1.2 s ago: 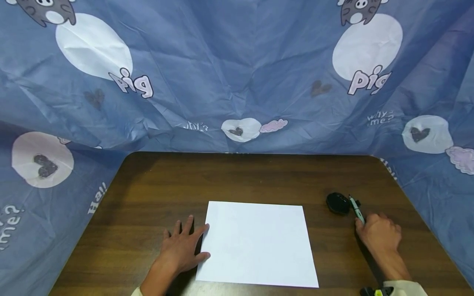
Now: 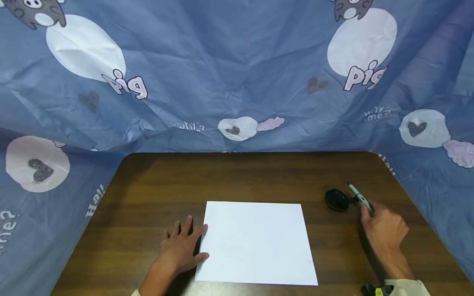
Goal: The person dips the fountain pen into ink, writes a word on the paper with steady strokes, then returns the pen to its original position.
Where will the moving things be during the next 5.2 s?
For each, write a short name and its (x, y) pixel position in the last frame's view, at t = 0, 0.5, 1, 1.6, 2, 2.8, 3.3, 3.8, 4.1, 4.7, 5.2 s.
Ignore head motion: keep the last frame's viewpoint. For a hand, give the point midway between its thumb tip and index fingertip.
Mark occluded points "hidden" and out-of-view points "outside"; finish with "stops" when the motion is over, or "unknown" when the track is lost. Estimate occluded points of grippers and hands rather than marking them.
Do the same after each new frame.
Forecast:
mint green fountain pen: (361, 198) (364, 202) (367, 204) (367, 207) (371, 209) (371, 213) (366, 213) (368, 215) (368, 215) (364, 212) (358, 210)
right hand: (357, 200) (357, 198) (356, 198) (356, 198) (359, 199) (355, 200) (352, 200) (352, 204) (352, 203) (348, 201) (341, 200)

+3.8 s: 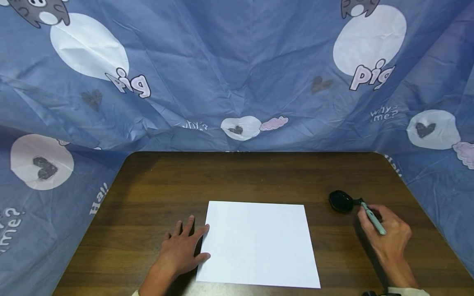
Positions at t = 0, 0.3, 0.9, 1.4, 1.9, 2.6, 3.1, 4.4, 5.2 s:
mint green fountain pen: (373, 218) (373, 218) (369, 215) (363, 212) (358, 209) (358, 209) (357, 209) (363, 208) (364, 207)
right hand: (357, 206) (357, 205) (353, 203) (346, 201) (341, 201) (341, 201) (341, 201) (345, 199) (347, 198)

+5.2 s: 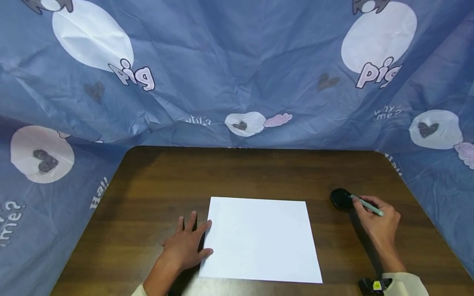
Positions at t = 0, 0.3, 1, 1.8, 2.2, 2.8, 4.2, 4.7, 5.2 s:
mint green fountain pen: (367, 205) (365, 204) (362, 204) (353, 202) (342, 200) (327, 200) (286, 200) (269, 207) (255, 213)
right hand: (349, 196) (347, 195) (343, 194) (336, 192) (324, 191) (310, 191) (272, 194) (254, 202) (242, 209)

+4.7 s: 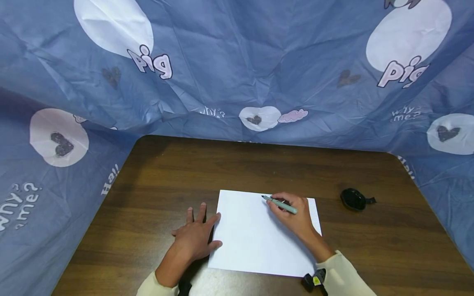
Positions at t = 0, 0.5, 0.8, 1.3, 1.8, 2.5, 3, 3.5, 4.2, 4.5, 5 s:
mint green fountain pen: (280, 204) (266, 209) (262, 211) (261, 213) (261, 213) (262, 213) (266, 213) (271, 214) (276, 215) (281, 216) (294, 217)
right hand: (266, 198) (252, 204) (249, 207) (247, 209) (247, 209) (249, 209) (253, 210) (257, 210) (261, 210) (266, 211) (278, 212)

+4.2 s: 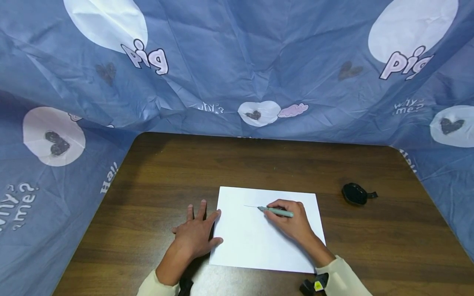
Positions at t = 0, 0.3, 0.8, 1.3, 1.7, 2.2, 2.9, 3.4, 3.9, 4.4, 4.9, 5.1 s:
mint green fountain pen: (276, 211) (281, 212) (294, 214) (308, 215) (313, 216) (314, 216) (313, 215) (304, 210) (286, 205) (282, 204) stops
right hand: (261, 207) (266, 208) (278, 209) (291, 209) (295, 209) (296, 209) (296, 209) (287, 203) (272, 200) (268, 199) stops

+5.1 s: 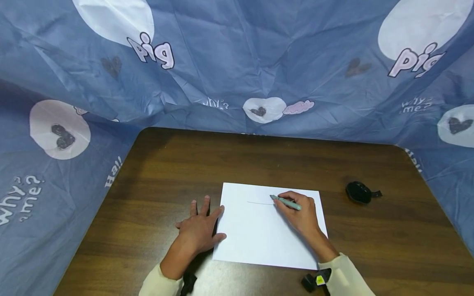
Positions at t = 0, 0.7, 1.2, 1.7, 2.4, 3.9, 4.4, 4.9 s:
mint green fountain pen: (286, 202) (286, 206) (286, 211) (284, 216) (277, 225) (260, 237) (284, 214) (284, 214)
right hand: (272, 197) (272, 201) (271, 206) (269, 210) (262, 219) (245, 229) (270, 206) (270, 206)

